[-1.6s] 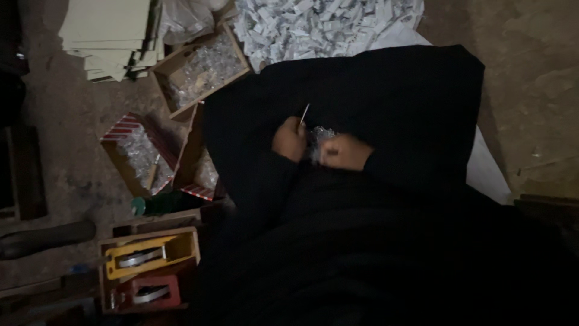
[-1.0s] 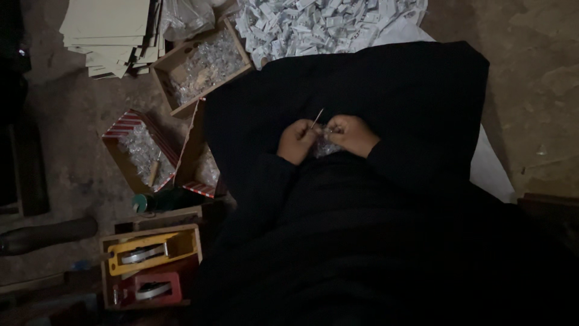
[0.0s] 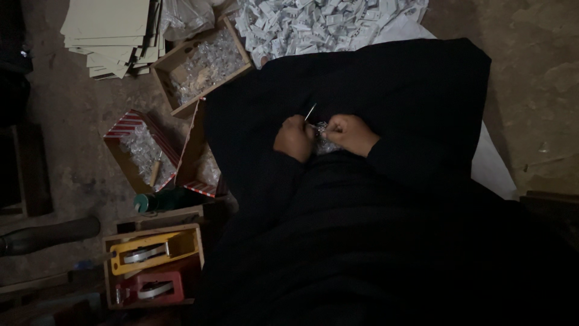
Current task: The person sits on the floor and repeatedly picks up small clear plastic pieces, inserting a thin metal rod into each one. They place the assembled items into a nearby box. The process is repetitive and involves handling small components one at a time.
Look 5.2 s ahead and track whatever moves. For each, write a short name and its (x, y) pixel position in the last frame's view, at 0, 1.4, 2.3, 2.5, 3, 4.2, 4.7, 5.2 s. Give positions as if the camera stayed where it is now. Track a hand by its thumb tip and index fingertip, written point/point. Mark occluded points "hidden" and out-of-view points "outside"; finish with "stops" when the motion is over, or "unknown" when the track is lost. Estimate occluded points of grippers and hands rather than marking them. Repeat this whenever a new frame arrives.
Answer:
thin metal rod tool: (309, 113) hidden (325, 116) (318, 115) (320, 116) (324, 114) (329, 123) (325, 129)
small clear plastic piece: hidden hidden (327, 127) (322, 126) (324, 125) (328, 122) (335, 116) (329, 123)
left hand: (307, 124)/(305, 124) (202, 157)/(194, 158) (326, 131)/(326, 126) (319, 131)/(323, 129) (322, 134)/(323, 130) (321, 131)/(321, 124) (323, 131)/(325, 124) (326, 131)/(326, 129)
right hand: (324, 135)/(327, 137) (333, 134)/(332, 127) (332, 129)/(330, 125) (331, 128)/(327, 118) (332, 127)/(331, 129) (333, 123)/(332, 124) (342, 109)/(335, 113) (330, 125)/(326, 123)

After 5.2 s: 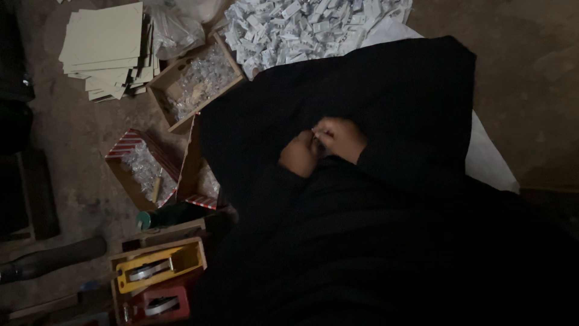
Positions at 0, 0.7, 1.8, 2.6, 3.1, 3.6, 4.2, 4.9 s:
thin metal rod tool: (314, 138) (312, 127) (306, 124) (307, 123) (310, 124) (308, 128) (310, 128) (246, 123)
small clear plastic piece: (318, 132) (315, 134) (314, 135) (313, 132) (313, 135) (312, 133) (312, 134) (236, 121)
left hand: (315, 140)/(314, 138) (304, 135)/(300, 136) (307, 138)/(310, 138) (308, 137)/(310, 136) (306, 136)/(304, 137) (306, 140)/(307, 137) (310, 139)/(309, 135) (232, 125)/(229, 123)
right hand: (319, 134)/(314, 132) (319, 141)/(324, 144) (319, 141)/(318, 139) (317, 137)/(317, 141) (320, 141)/(321, 144) (318, 132)/(317, 132) (318, 131)/(316, 132) (313, 139)/(311, 138)

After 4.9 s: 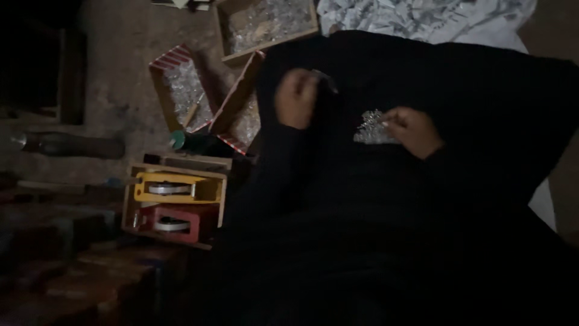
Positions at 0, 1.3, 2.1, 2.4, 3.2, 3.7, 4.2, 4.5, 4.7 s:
thin metal rod tool: (326, 81) hidden (380, 104) (381, 107) (384, 114) (377, 108) (390, 124) (391, 113) (393, 115)
small clear plastic piece: hidden hidden (384, 116) (391, 115) (387, 120) (385, 119) (390, 125) (405, 105) (406, 104)
left hand: (312, 79)/(308, 75) (372, 136)/(375, 129) (377, 120)/(383, 120) (383, 118)/(382, 120) (382, 123)/(383, 125) (373, 123)/(376, 122) (387, 128)/(389, 122) (380, 123)/(383, 118) (383, 122)/(385, 117)
right hand: (385, 123)/(381, 122) (427, 103)/(426, 92) (389, 124)/(387, 123) (400, 116)/(392, 118) (395, 120)/(390, 119) (394, 124)/(390, 121) (389, 131)/(384, 132) (407, 109)/(403, 112) (410, 106)/(402, 111)

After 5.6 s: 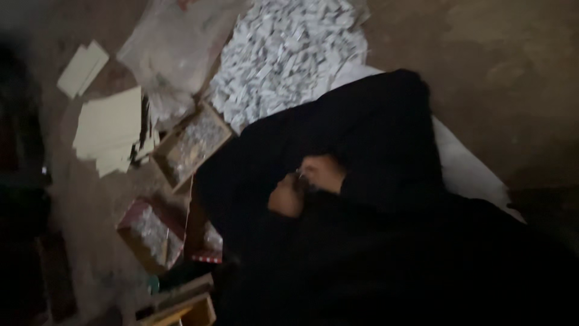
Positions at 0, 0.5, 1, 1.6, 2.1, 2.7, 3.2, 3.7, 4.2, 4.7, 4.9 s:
thin metal rod tool: (297, 173) (296, 172) (294, 170) (294, 169) (289, 168) (293, 172) (287, 171) (281, 170) hidden hidden hidden
small clear plastic piece: (299, 173) (298, 166) (297, 181) (299, 178) (300, 181) (300, 177) (284, 172) (291, 182) (289, 184) hidden hidden
left hand: (297, 182)/(296, 184) (293, 177)/(289, 174) (293, 183)/(296, 181) (296, 182)/(299, 181) (288, 179)/(285, 178) (293, 184)/(293, 183) (269, 178)/(270, 174) (287, 187)/(288, 181) (279, 189)/(281, 185) (193, 228)/(188, 227) (193, 212)/(179, 212)
right hand: (303, 169)/(303, 173) (300, 169)/(303, 173) (304, 188)/(306, 188) (304, 180)/(304, 180) (305, 182)/(307, 185) (307, 175)/(307, 178) (305, 177)/(301, 172) (301, 189)/(298, 184) (302, 181)/(304, 188) (310, 161)/(307, 162) (311, 160)/(307, 158)

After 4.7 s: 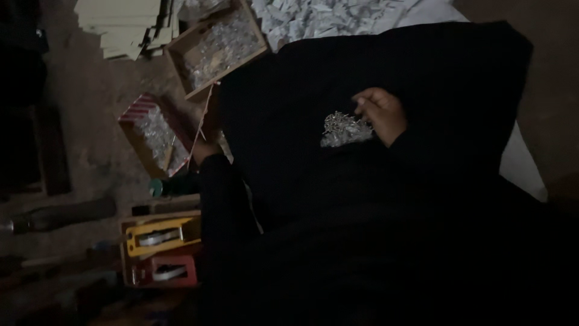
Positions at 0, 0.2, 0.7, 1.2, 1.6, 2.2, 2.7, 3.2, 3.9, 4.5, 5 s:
thin metal rod tool: hidden hidden (351, 119) (328, 111) (335, 113) (336, 115) (335, 114) (333, 113) (347, 115) (342, 111) (339, 107)
small clear plastic piece: hidden hidden hidden (339, 120) (343, 120) (344, 121) (342, 120) (339, 123) (356, 107) (339, 110) (344, 102)
left hand: (210, 141)/(204, 139) (213, 124)/(199, 121) (344, 128)/(340, 122) (334, 121)/(336, 123) (337, 120)/(338, 120) (337, 123)/(341, 122) (338, 122)/(341, 119) (335, 125)/(336, 123) (339, 125)/(343, 116) (333, 122)/(332, 119) (334, 116)/(332, 110)
right hand: (361, 100)/(355, 99) (363, 98)/(358, 95) (375, 94)/(368, 90) (344, 122)/(346, 122) (348, 121)/(347, 123) (348, 121)/(347, 123) (349, 122)/(350, 126) (344, 127)/(343, 128) (360, 102)/(352, 106) (341, 109)/(339, 112) (342, 106)/(343, 111)

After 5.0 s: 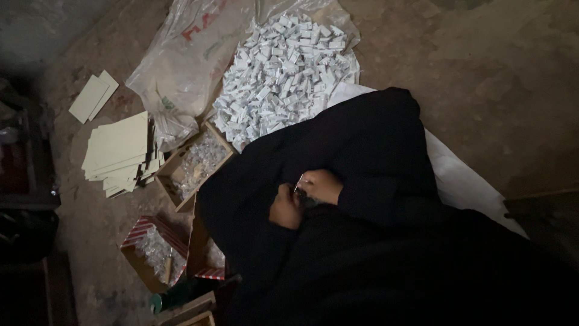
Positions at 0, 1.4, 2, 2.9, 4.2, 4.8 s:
thin metal rod tool: (297, 186) (295, 186) (294, 187) (296, 190) (288, 185) (183, 231)
small clear plastic piece: (301, 180) (300, 196) (301, 191) (298, 194) (296, 192) (198, 230)
left hand: (295, 193)/(292, 189) (292, 198)/(290, 195) (293, 198)/(291, 196) (295, 200)/(295, 196) (291, 195)/(291, 193) (195, 229)/(188, 232)
right hand: (300, 184)/(303, 187) (305, 198)/(305, 201) (305, 192)/(306, 194) (304, 192)/(303, 192) (306, 196)/(299, 189) (310, 183)/(307, 167)

